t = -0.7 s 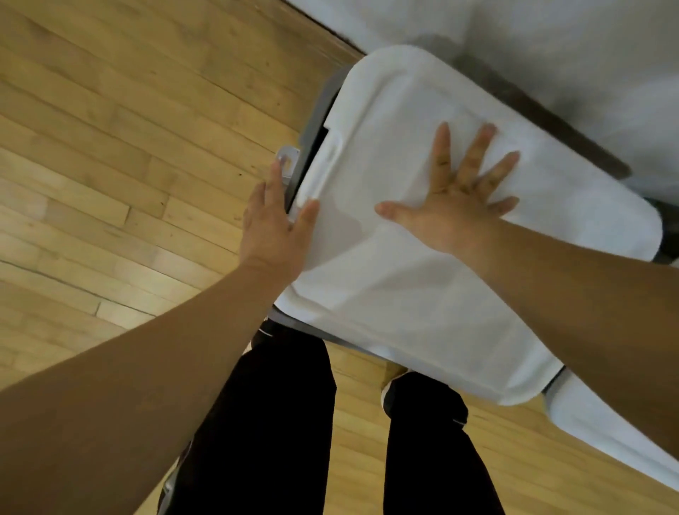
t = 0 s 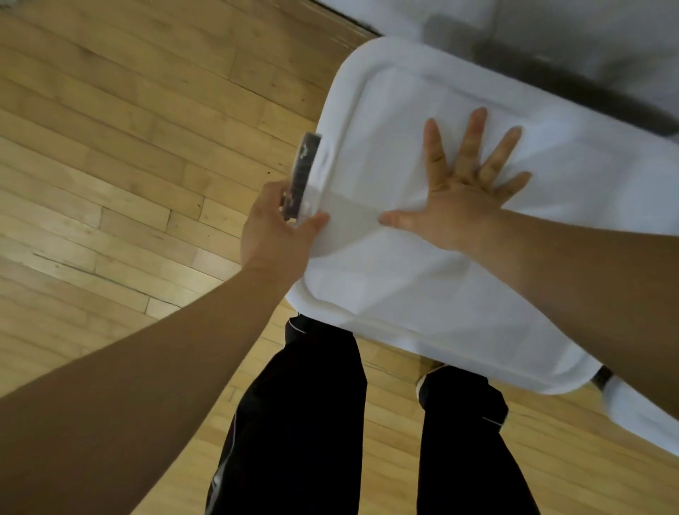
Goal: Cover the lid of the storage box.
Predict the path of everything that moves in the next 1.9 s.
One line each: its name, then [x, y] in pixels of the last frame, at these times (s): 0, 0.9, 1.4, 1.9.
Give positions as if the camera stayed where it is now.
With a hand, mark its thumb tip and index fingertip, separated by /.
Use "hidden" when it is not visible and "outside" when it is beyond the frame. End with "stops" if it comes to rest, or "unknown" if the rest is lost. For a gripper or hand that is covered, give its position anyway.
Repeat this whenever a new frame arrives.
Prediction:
white storage box lid: [488, 218] [508, 235] [550, 249] [528, 236]
grey box latch: hidden [664, 301] [660, 304] [637, 302]
left hand: [322, 210]/[297, 185] [546, 301]/[603, 226] [539, 311]/[602, 240] [536, 310]/[597, 240]
right hand: [378, 222]/[431, 121] [597, 320]/[669, 285] [599, 321]/[672, 292] [596, 320]/[649, 311]

